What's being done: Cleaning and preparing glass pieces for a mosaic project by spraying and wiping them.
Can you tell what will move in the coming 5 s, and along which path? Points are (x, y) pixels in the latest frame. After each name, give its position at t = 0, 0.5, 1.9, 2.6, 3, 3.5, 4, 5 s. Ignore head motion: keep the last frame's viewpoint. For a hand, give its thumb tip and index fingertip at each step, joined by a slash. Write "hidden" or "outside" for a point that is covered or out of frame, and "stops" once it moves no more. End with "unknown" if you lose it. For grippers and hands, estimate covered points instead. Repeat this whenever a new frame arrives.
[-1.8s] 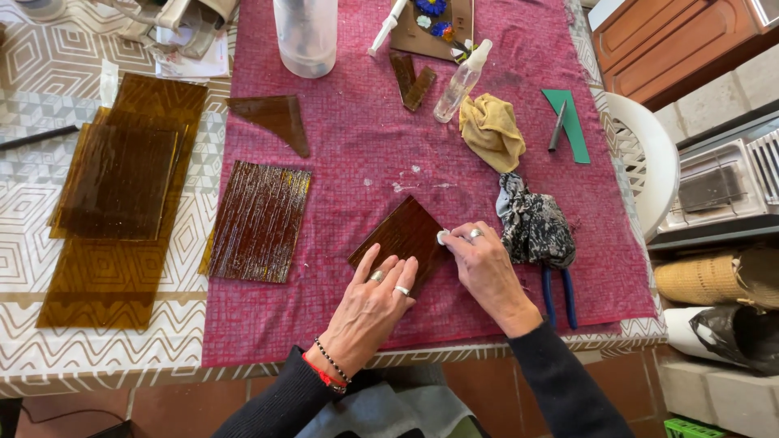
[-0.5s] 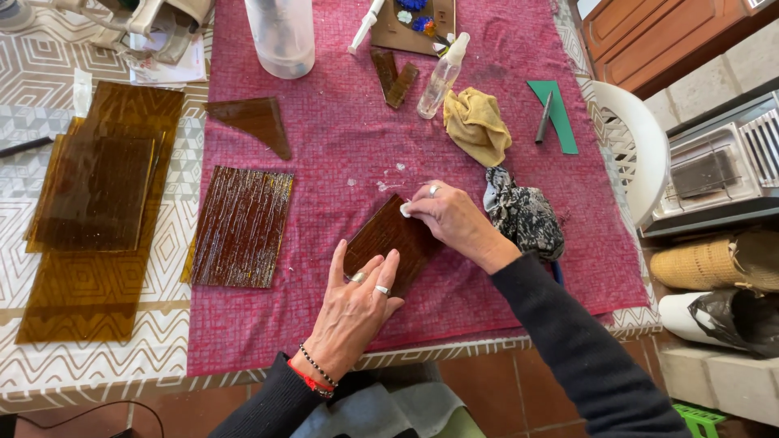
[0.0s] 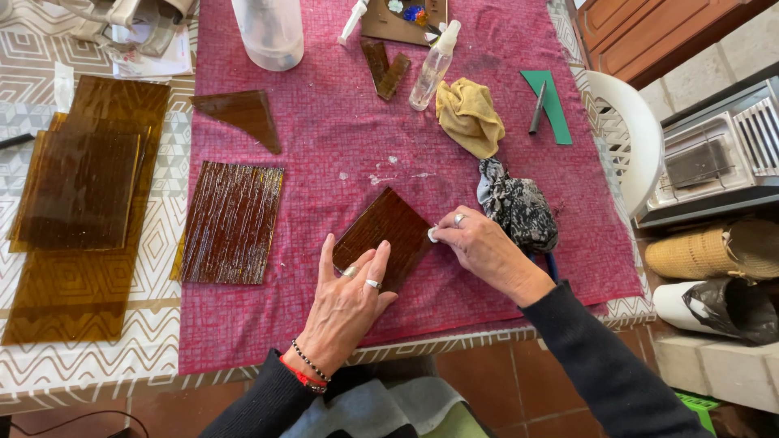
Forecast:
crumpled white tissue: (433, 234) (420, 243) (354, 283) (362, 294) (325, 261) (335, 271) (385, 312) (403, 212)
left hand: (392, 296)/(383, 241) (350, 274)/(351, 225) (312, 263)/(300, 216) (314, 264)/(288, 215) (315, 266)/(291, 216) (319, 270)/(291, 215) (317, 266)/(289, 215) (380, 366)/(374, 307)
right hand: (447, 238)/(434, 232) (419, 253)/(416, 243) (373, 296)/(353, 284) (381, 304)/(360, 293) (342, 274)/(328, 262) (352, 281)/(337, 271) (404, 317)/(384, 309) (404, 216)/(401, 209)

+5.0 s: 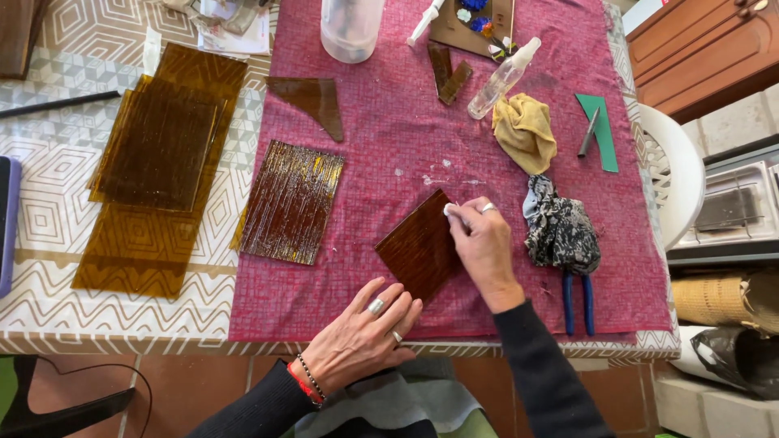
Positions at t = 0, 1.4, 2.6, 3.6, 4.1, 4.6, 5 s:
crumpled white tissue: (452, 212) (396, 242) (431, 281) (457, 282) (511, 192) (508, 178) (508, 178)
black and white patterned rag: (561, 230) (561, 230) (561, 230) (561, 230) (561, 230) (570, 204) (421, 232)
left hand: (411, 358)/(414, 299) (411, 358)/(408, 306) (408, 349)/(399, 309) (417, 348)/(410, 303) (421, 291)/(388, 232) (413, 310)/(392, 270) (401, 345)/(412, 319)
right hand: (451, 216)/(450, 208) (396, 250)/(393, 243) (429, 288)/(427, 279) (459, 289)/(454, 281) (513, 200)/(513, 187) (598, 223)/(615, 212) (417, 254)/(431, 250)

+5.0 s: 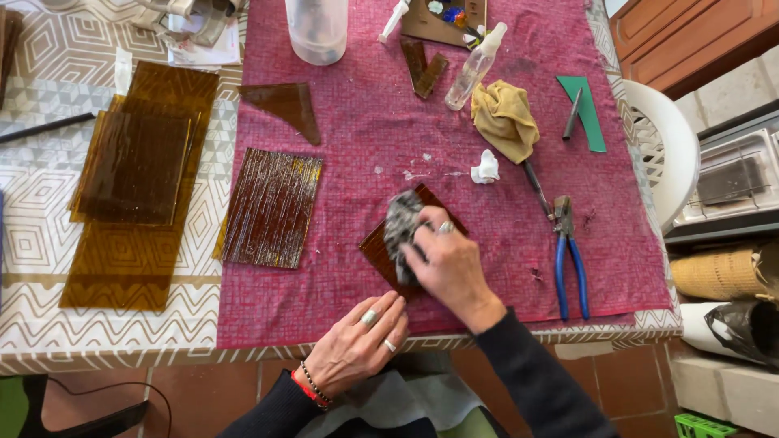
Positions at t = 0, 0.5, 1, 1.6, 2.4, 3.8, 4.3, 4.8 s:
textured amber glass rectangle: (408, 242) (408, 242) (408, 242) (408, 242) (424, 240) (439, 240) (424, 241) (424, 241)
black and white patterned rag: (404, 227) (419, 205) (387, 222) (379, 224) (494, 226) (518, 234) (430, 243) (422, 219)
left hand: (391, 341)/(400, 314) (409, 336)/(389, 337) (407, 332)/(385, 342) (405, 333)/(386, 340) (404, 280)/(368, 233) (435, 313)/(436, 293) (384, 303)/(366, 282) (381, 307)/(364, 280)
right hand: (401, 249)/(414, 245) (412, 199)/(425, 198) (386, 209)/(398, 211) (364, 227)/(377, 227) (503, 208)/(518, 215) (556, 225)/(543, 215) (412, 243)/(424, 240) (407, 206)/(420, 205)

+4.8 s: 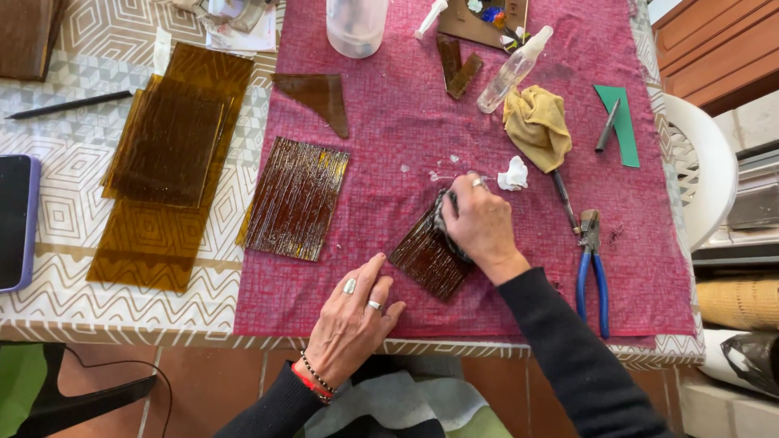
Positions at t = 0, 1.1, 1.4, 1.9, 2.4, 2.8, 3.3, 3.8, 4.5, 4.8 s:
textured amber glass rectangle: (436, 252) (436, 252) (436, 252) (436, 252) (436, 252) (436, 252) (436, 252) (436, 252) (467, 245) (455, 245)
black and white patterned rag: (447, 219) (416, 228) (461, 213) (441, 262) (455, 222) (436, 213) (412, 234) (445, 240) (569, 224) (569, 224)
left hand: (399, 305)/(384, 276) (392, 304)/(382, 288) (390, 302)/(383, 292) (387, 300)/(382, 290) (389, 303)/(384, 294) (385, 306)/(385, 292) (384, 309)/(384, 291) (393, 288)/(391, 251) (454, 288)/(421, 214) (430, 242)/(430, 231)
right hand: (433, 204)/(446, 204) (414, 212)/(429, 205) (447, 207)/(460, 205) (441, 246)/(451, 249) (451, 195)/(461, 205) (445, 181)/(454, 192) (408, 221)/(417, 230) (455, 225)/(461, 230) (524, 264)/(532, 251) (505, 274)/(512, 260)

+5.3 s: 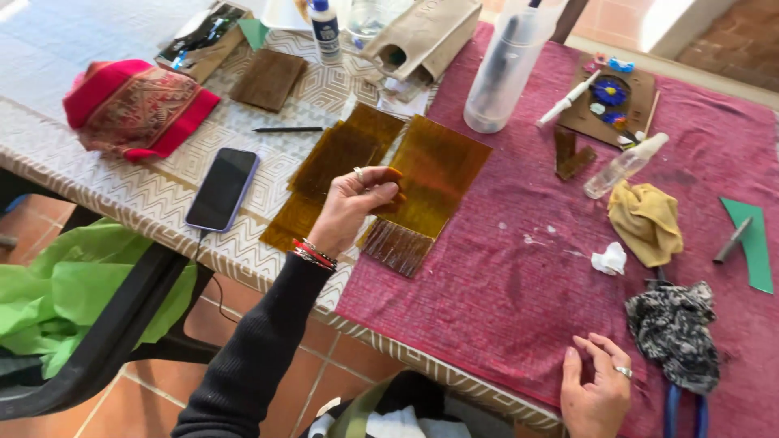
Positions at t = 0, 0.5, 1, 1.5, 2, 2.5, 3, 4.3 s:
textured amber glass rectangle: (428, 174) (323, 153) (332, 161) (332, 167) stops
textured amber glass rectangle: (398, 245) (398, 245) (398, 245) (398, 245) (416, 213) (420, 216) (505, 275) (502, 295)
left hand: (390, 188)/(395, 176) (287, 151)/(294, 146) (302, 161)/(304, 150) (307, 170)/(296, 154) (431, 246)/(394, 196) (411, 212)/(399, 175) (497, 306)/(524, 291) (493, 336)/(513, 320)
right hand: (570, 347)/(578, 336) (565, 343)/(573, 336) (568, 343)/(575, 335) (566, 343)/(572, 336) (564, 342)/(572, 332) (564, 340)/(572, 330) (574, 339)/(581, 330) (620, 197)/(687, 171)

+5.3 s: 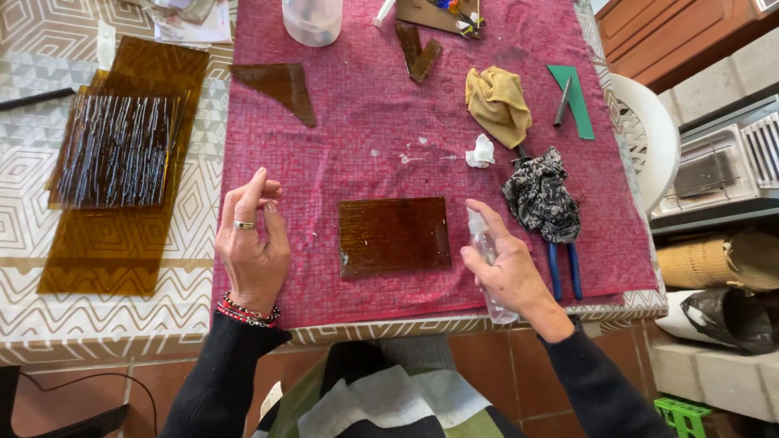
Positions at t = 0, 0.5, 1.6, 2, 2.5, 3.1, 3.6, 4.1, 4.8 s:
crumpled white tissue: (480, 152) (480, 152) (480, 152) (480, 152) (480, 152) (480, 152) (485, 145) (456, 235) (436, 192)
small clear spray bottle: (487, 259) (474, 243) (483, 278) (484, 257) (466, 83) (464, 85) (463, 76) stops
left hand: (270, 202)/(263, 169) (261, 201)/(254, 172) (260, 201)/(253, 171) (260, 200)/(253, 171) (263, 202)/(260, 174) (270, 204)/(275, 174) (293, 211)/(301, 184) (363, 257)/(369, 238) (365, 268)/(367, 256)
right hand: (464, 252)/(468, 200) (456, 233)/(457, 190) (466, 277)/(464, 233) (466, 254)/(462, 214) (451, 84)/(479, 50) (440, 95)/(473, 60) (463, 155)/(465, 152) (461, 246)/(461, 228) (437, 195)/(439, 188)

